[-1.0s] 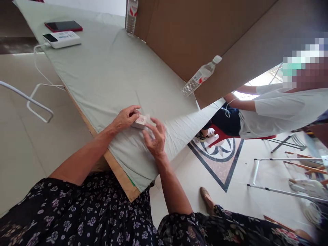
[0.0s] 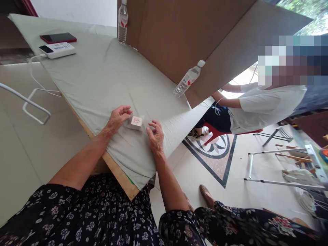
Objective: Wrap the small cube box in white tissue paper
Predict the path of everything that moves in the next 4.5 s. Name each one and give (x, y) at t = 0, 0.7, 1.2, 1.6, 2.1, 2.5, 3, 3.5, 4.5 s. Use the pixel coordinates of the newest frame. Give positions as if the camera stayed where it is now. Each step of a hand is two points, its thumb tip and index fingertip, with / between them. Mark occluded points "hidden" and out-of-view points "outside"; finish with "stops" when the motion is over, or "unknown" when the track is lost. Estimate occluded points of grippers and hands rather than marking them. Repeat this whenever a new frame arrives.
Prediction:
white tissue paper: (137, 122) (137, 122) (137, 122) (137, 123) (132, 123) (138, 123) (137, 121) (136, 122) (139, 115)
left hand: (130, 115)/(131, 108) (133, 119)/(132, 109) (132, 118)/(131, 109) (135, 125)/(136, 119) (135, 125)/(135, 117) (134, 126)/(135, 117) (135, 124)/(135, 111) (133, 125)/(134, 111) (136, 127)/(135, 105)
right hand: (147, 128)/(148, 125) (146, 127)/(146, 125) (139, 111)/(142, 107) (139, 108)/(140, 103) (139, 120)/(134, 118) (148, 120)/(147, 114) (137, 126)/(140, 113) (140, 122)/(138, 121) (145, 95)/(144, 99)

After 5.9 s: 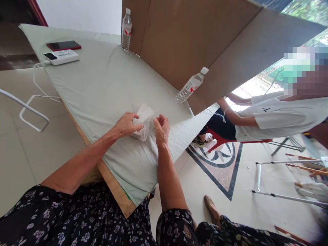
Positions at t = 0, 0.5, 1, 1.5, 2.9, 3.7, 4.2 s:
small cube box with red logo: (138, 133) (137, 127) (137, 127) (137, 127) (173, 133) stops
white tissue paper: (145, 122) (143, 120) (142, 119) (139, 121) (138, 127) stops
left hand: (143, 125)/(139, 119) (127, 113)/(125, 116) (133, 111)/(136, 110) unknown
right hand: (154, 117)/(158, 114) (155, 121)/(159, 114) (155, 117)/(152, 113) (150, 116)/(148, 114) (170, 133)/(177, 124) (143, 128)/(144, 119) (166, 131)/(171, 122)

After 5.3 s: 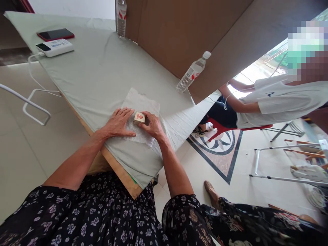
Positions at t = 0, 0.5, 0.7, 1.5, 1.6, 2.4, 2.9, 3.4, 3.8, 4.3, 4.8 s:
white tissue paper: (139, 117) (139, 117) (140, 119) (142, 110) (142, 108) (145, 110) (141, 108) (139, 109) (146, 110) (149, 116) (145, 113)
left hand: (134, 133)/(134, 111) (135, 131)/(134, 111) (135, 127)/(133, 110) (139, 114)/(137, 115) (138, 114)/(136, 115) (137, 115)/(135, 116) (131, 113)/(129, 110) (127, 115)/(124, 115) (135, 115)/(135, 116) (140, 119)/(140, 117) (139, 120)/(140, 116)
right hand: (138, 123)/(139, 113) (139, 145)/(137, 138) (141, 136)/(138, 136) (144, 113)/(145, 116) (144, 113)/(145, 116) (139, 123)/(136, 121) (136, 122)/(133, 118) (137, 121)/(135, 119) (137, 122)/(138, 121) (157, 126)/(160, 122) (149, 119)/(158, 112)

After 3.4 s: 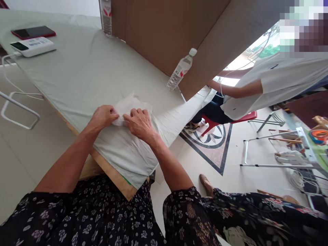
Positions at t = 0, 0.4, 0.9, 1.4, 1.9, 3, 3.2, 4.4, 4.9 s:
small cube box with red logo: hidden hidden hidden hidden hidden hidden hidden (134, 124) (130, 118)
white tissue paper: (130, 109) (137, 109) (141, 115) (137, 112) (136, 110) (134, 110) (133, 109) (134, 123) (130, 117)
left hand: (118, 115)/(115, 115) (125, 115)/(126, 116) (131, 118)/(131, 116) (131, 120)/(131, 116) (133, 120)/(133, 120) (132, 120)/(133, 109) (132, 120)/(136, 113) (131, 121)/(130, 117) (130, 122)/(132, 115)
right hand: (129, 120)/(126, 118) (129, 122)/(129, 120) (150, 125)/(152, 120) (141, 118)/(150, 110) (137, 115)/(143, 105) (141, 113)/(141, 102) (137, 113)/(134, 105) (131, 126)/(129, 120) (132, 114)/(132, 114)

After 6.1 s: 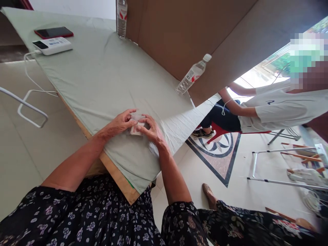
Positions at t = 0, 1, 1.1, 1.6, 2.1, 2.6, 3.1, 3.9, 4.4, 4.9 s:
small cube box with red logo: (136, 129) (135, 127) (134, 127) (133, 126) (134, 128) (134, 125) (133, 125) (132, 122) (139, 119) (143, 118)
white tissue paper: (137, 124) (134, 125) (134, 126) (132, 126) (134, 126) (134, 124) (135, 124) (134, 121) (139, 114) (141, 111)
left hand: (137, 122)/(137, 111) (132, 123)/(135, 107) (132, 123)/(134, 107) (134, 122)/(136, 109) (134, 122)/(137, 110) (130, 121)/(133, 107) (131, 124)/(135, 110) (134, 125)/(135, 110) (139, 124)/(140, 101) (138, 112)/(135, 105)
right hand: (136, 126)/(138, 122) (139, 116)/(140, 111) (137, 113)/(138, 109) (136, 123)/(133, 119) (138, 129)/(142, 116) (132, 129)/(135, 118) (133, 129)/(136, 118) (137, 116)/(134, 118) (143, 98)/(141, 102) (143, 88)/(143, 92)

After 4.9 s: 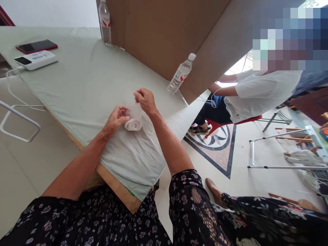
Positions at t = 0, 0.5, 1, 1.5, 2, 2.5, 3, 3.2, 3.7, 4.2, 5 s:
small cube box with red logo: (133, 126) (128, 130) (128, 130) (128, 130) (128, 130) (128, 130) (153, 121) (166, 121) (165, 121) (165, 121) hidden
white tissue paper: (133, 117) (131, 123) (131, 117) (134, 117) (131, 119) (131, 125) stops
left hand: (129, 119)/(127, 112) (129, 117)/(130, 112) (127, 114)/(125, 109) (113, 116)/(112, 118) (117, 115)/(116, 111) (123, 133)/(123, 126) (129, 141)/(125, 119) (128, 138)/(127, 117) (128, 141)/(126, 118) stops
right hand: (133, 94)/(132, 98) (178, 95)/(166, 99) (140, 109)/(139, 113) (148, 113)/(148, 112) (144, 113)/(145, 111) (140, 141)/(138, 139) (148, 121)/(152, 112) (164, 122)/(169, 114) (142, 127)/(141, 117) (189, 113)/(181, 117) (173, 119)/(159, 118)

